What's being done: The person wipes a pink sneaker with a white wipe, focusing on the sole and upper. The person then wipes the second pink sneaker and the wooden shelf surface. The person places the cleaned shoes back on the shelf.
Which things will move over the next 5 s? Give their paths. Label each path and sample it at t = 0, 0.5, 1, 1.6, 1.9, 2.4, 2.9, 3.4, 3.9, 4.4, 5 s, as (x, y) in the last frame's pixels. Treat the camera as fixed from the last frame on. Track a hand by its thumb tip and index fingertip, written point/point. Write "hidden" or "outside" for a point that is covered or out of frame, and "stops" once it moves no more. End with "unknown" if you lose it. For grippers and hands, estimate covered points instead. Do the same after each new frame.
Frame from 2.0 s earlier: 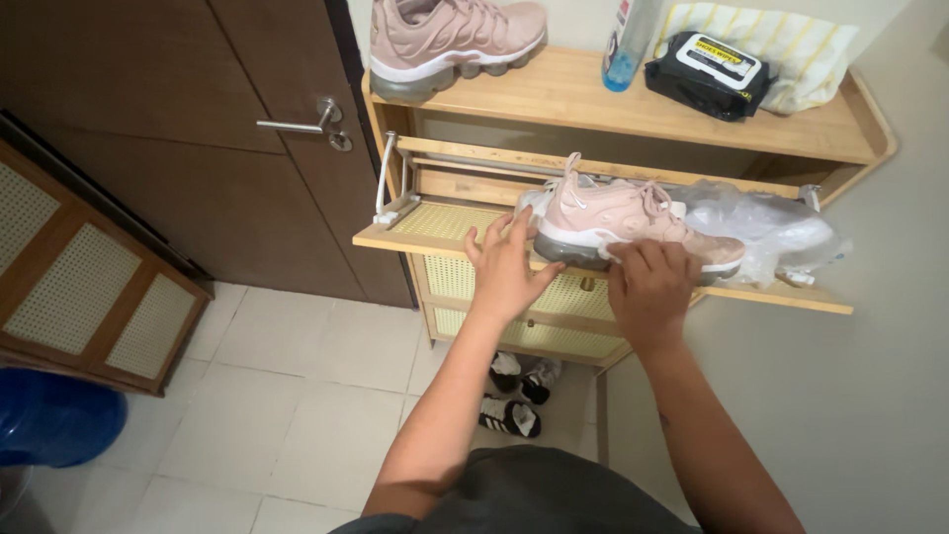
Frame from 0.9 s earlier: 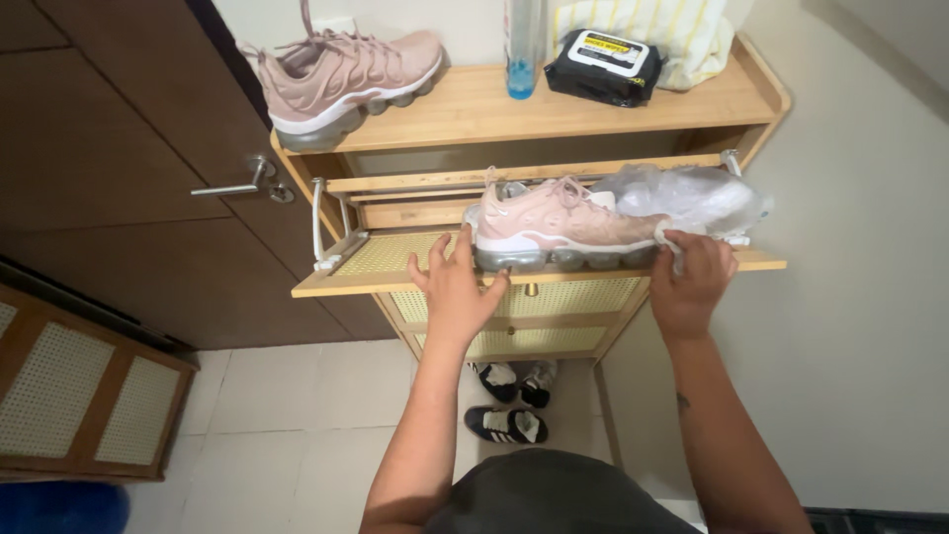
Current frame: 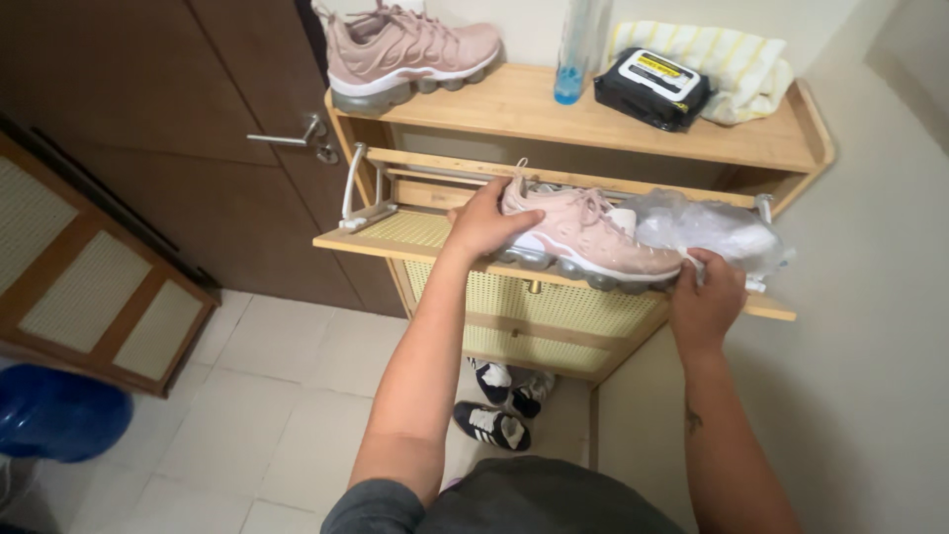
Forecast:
pink sneaker: (589, 237) (638, 246) (694, 248) (696, 251) (661, 250) stops
white wipe: (692, 264) (753, 257) (796, 255) (617, 184) (523, 167) (468, 164) (464, 168) (435, 166) (407, 149) (391, 141) (506, 158)
left hand: (539, 219)/(512, 179) (583, 261)/(567, 184) (641, 266)/(629, 194) (565, 290)/(572, 216) (495, 263)/(491, 214) (400, 226)/(390, 204) (402, 226)/(397, 209) (417, 230)/(410, 215) (421, 225)/(413, 209) (420, 226)/(413, 209) (488, 232)/(482, 211)
right hand: (685, 264)/(690, 255) (738, 265)/(747, 254) (793, 264)/(805, 246) (625, 197)/(620, 189) (530, 186)/(519, 174) (472, 164)/(473, 157) (471, 171)/(475, 162) (437, 156)/(437, 154) (409, 158)/(409, 157) (403, 156)/(391, 149) (523, 180)/(513, 169)

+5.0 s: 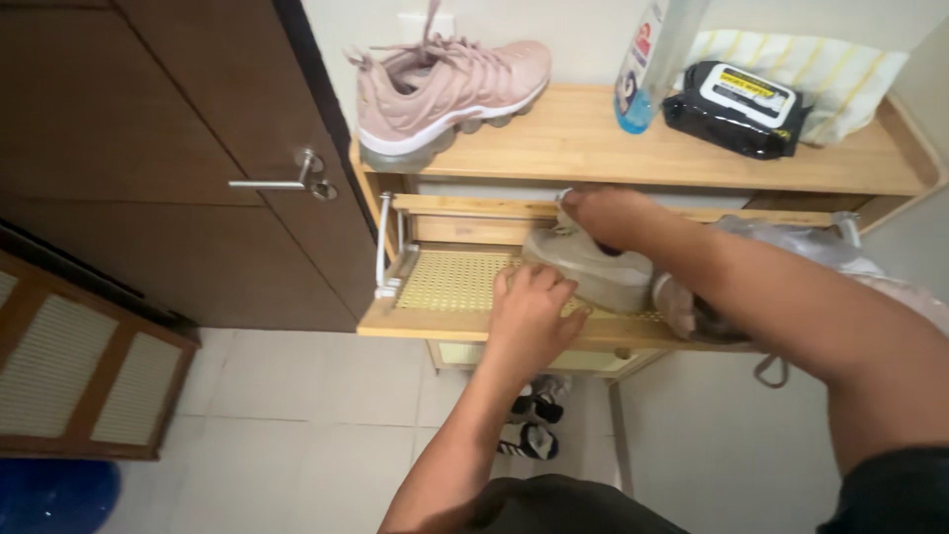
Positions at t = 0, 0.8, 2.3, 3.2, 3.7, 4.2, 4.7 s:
white wipe: (565, 196) (714, 232) (452, 343) (474, 323) (381, 304) (428, 258) (407, 268)
left hand: (585, 314)/(573, 287) (740, 360)/(737, 284) (448, 347)/(445, 336) (469, 346)/(459, 344) (470, 346)/(448, 340) (459, 343)/(448, 334) (457, 337)/(444, 313)
right hand: (588, 221)/(573, 207) (740, 226)/(731, 222) (462, 339)/(455, 335) (488, 333)/(480, 323) (398, 301)/(386, 300) (449, 261)/(436, 256) (410, 274)/(401, 270)

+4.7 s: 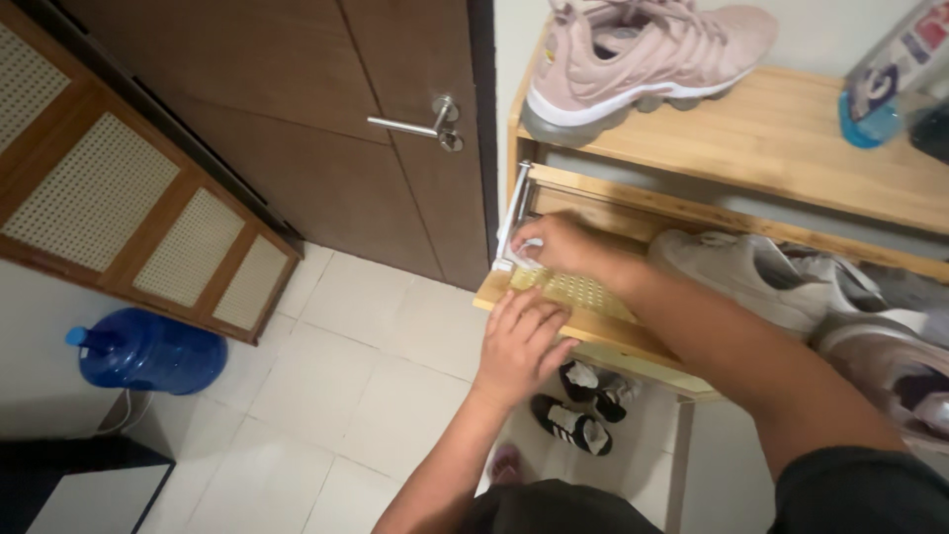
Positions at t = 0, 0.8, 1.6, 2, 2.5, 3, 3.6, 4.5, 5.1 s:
white wipe: (522, 249) (537, 228) (569, 236) (608, 243) (593, 297) (599, 249) (584, 238) (560, 221) (585, 229)
left hand: (573, 341)/(565, 312) (572, 341)/(567, 307) (590, 352)/(590, 313) (593, 355)/(587, 303) (592, 348)/(564, 299) (593, 355)/(590, 318) stops
right hand: (523, 257)/(515, 250) (540, 234)/(531, 222) (588, 245)/(581, 243) (625, 257)/(615, 254) (615, 301)/(599, 296) (617, 268)/(612, 263) (564, 224)/(562, 223) (577, 223)/(571, 221) (628, 235)/(623, 229)

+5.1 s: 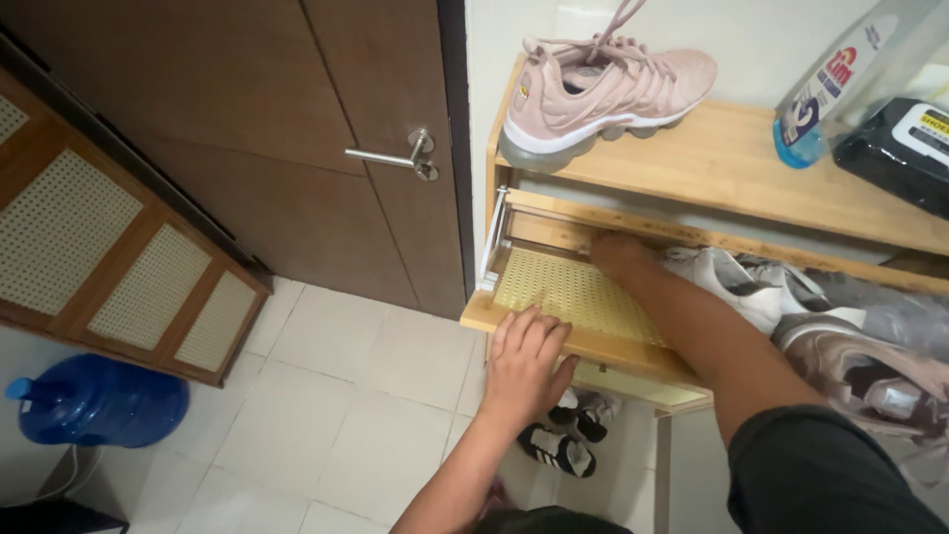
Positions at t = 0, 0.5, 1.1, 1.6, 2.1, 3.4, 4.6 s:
white wipe: (559, 248) (587, 255) (576, 337) (571, 404) (605, 418) (611, 396) (615, 379)
left hand: (570, 361)/(566, 324) (568, 361)/(560, 327) (547, 345)/(557, 335) (545, 398)/(553, 387) (564, 419)/(564, 391) (562, 380)/(570, 356) (600, 388)/(591, 337)
right hand: (597, 252)/(592, 246) (623, 267)/(611, 258) (624, 340)/(592, 343) (596, 384)/(589, 373) (625, 397)/(614, 391) (651, 370)/(643, 366) (640, 388)/(626, 343)

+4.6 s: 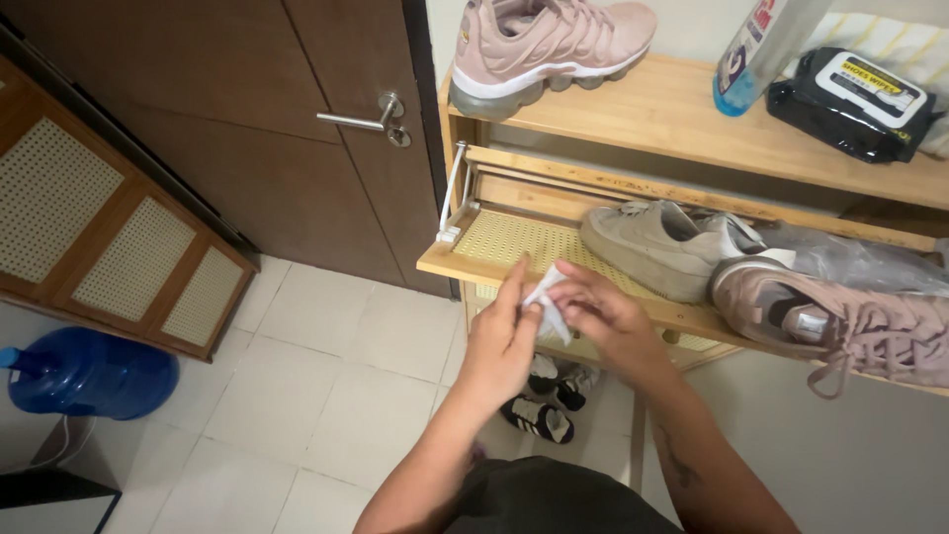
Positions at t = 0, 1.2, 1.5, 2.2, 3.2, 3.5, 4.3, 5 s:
white wipe: (547, 303) hidden hidden (474, 201) (463, 194) (447, 215) (448, 258) (568, 281)
left hand: (530, 307)/(525, 264) (520, 306)/(499, 246) (521, 305)/(501, 243) (514, 316)/(492, 256) (514, 320)/(494, 258) (519, 333)/(507, 274) (516, 353)/(493, 302) (499, 350)/(473, 294)
right hand: (572, 311)/(560, 271) (490, 176)/(489, 166) (542, 190)/(545, 171) (473, 203)/(475, 183) (463, 191)/(462, 185) (449, 211)/(440, 202) (457, 258)/(442, 257) (575, 287)/(573, 284)

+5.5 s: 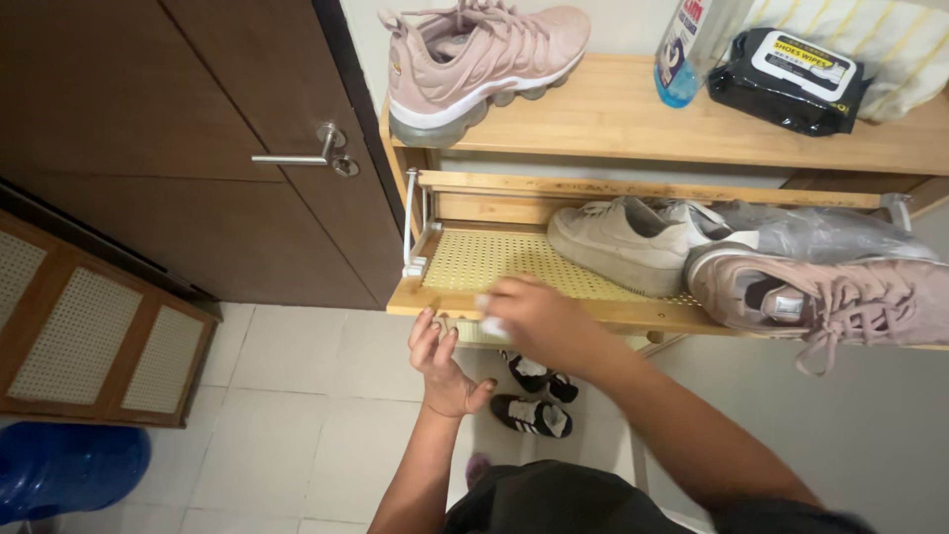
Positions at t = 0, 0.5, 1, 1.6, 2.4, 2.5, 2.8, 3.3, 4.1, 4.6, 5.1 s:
white wipe: (491, 314) (598, 321) (477, 263) (447, 235) (458, 226) (480, 228) (528, 230) (525, 230) hidden hidden (598, 288)
left hand: (494, 380)/(455, 328) (490, 377)/(461, 325) (486, 331)/(483, 304) (475, 322)/(469, 288) (473, 323)/(467, 290) (472, 320)/(465, 289) (473, 321)/(465, 289) (474, 321)/(466, 288) (475, 322)/(470, 291) (476, 322)/(472, 295) (494, 322)/(491, 294)
right hand: (499, 327)/(486, 311) (612, 334)/(599, 318) (488, 267)/(471, 257) (453, 237)/(439, 234) (473, 231)/(454, 222) (493, 230)/(477, 224) (541, 235)/(530, 231) (532, 226)/(527, 227) (552, 254)/(540, 252) (590, 288)/(572, 280) (612, 289)/(594, 284)

